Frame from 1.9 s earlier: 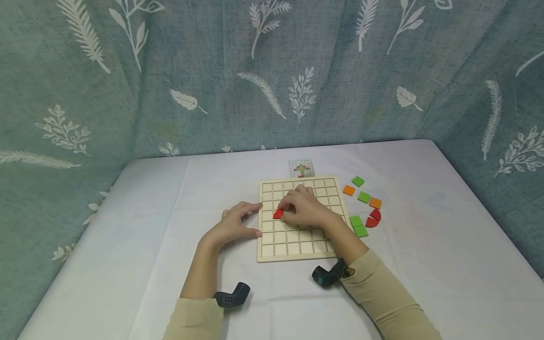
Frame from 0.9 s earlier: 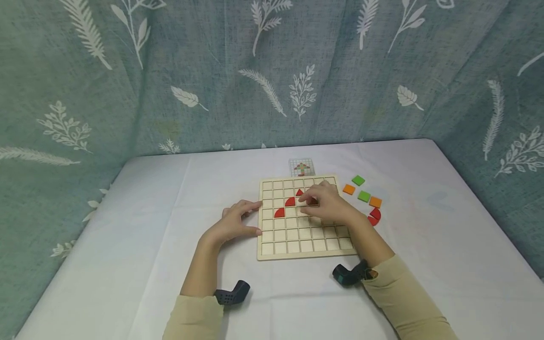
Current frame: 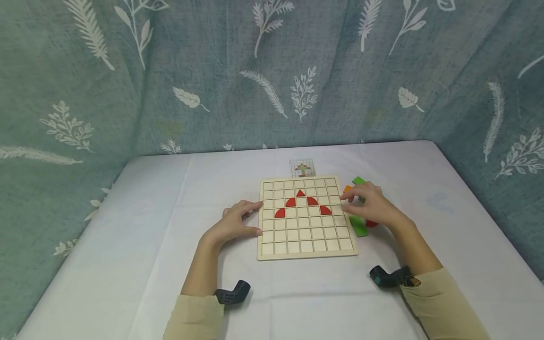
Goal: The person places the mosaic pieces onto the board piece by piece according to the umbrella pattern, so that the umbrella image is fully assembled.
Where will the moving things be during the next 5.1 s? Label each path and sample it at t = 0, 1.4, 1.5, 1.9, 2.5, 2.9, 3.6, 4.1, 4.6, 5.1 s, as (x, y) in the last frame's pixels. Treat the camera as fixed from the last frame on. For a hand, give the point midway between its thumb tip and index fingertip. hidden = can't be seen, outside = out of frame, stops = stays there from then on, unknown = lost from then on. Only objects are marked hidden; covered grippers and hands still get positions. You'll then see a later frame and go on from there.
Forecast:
red quarter-circle tile: hidden (374, 217) (373, 216) (374, 215) (352, 213) (338, 219) (318, 235) (309, 244) stops
right hand: (332, 204) (362, 218) (361, 218) (360, 215) (339, 214) (326, 221) (305, 236) (296, 247) stops

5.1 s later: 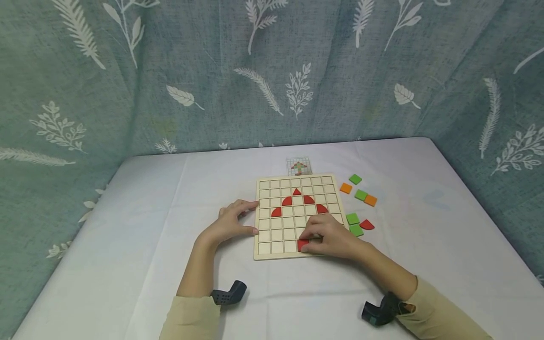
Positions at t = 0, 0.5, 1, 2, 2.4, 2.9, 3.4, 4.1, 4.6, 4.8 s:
red quarter-circle tile: (366, 225) (366, 225) (366, 225) (367, 225) (367, 225) (366, 222) (366, 213) (355, 203) (344, 202) (338, 201)
right hand: (291, 246) (295, 243) (315, 234) (354, 221) (357, 225) (356, 223) (357, 214) (346, 205) (336, 204) (330, 203)

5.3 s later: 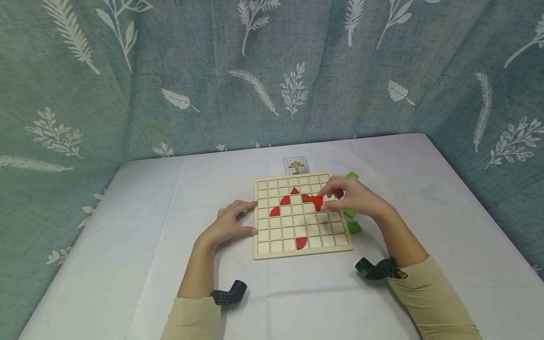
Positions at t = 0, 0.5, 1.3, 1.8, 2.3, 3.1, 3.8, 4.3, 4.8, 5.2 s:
red quarter-circle tile: (317, 201) (304, 216) (292, 239) (290, 244) stops
right hand: (309, 203) (296, 217) (283, 240) (282, 246) (283, 244) (296, 223) (318, 195) (330, 188) stops

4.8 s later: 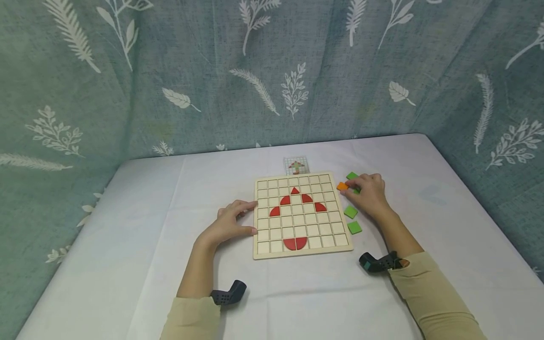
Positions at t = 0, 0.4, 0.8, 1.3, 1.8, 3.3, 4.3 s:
orange square tile: (342, 187) (342, 185) (335, 191) (329, 195) (316, 201) (297, 208) (297, 209)
right hand: (333, 187) (333, 186) (327, 191) (321, 194) (307, 202) (291, 207) (321, 197)

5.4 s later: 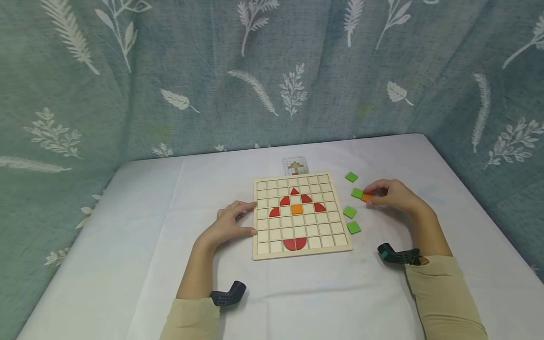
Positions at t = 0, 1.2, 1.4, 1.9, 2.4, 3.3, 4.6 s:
orange square tile: (367, 197) (360, 198) (354, 196) (334, 202) (318, 208) (299, 230) (300, 231)
right hand: (355, 198) (349, 199) (342, 199) (322, 203) (308, 208) (288, 230) (302, 214)

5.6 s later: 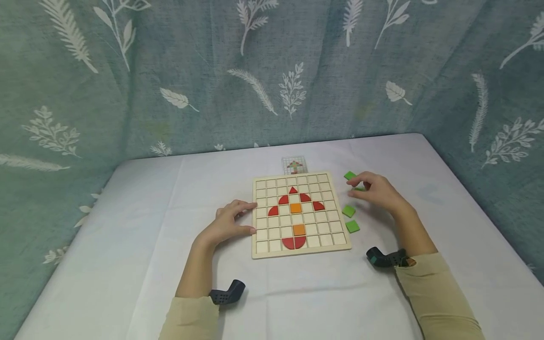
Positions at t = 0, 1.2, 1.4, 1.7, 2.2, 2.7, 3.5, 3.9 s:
green square tile: (358, 191) (352, 189) (350, 187) (345, 184) (329, 176) (308, 179) (296, 195) (294, 198)
right hand: (339, 188) (343, 189) (341, 188) (336, 185) (320, 177) (299, 180) (285, 195) (285, 197)

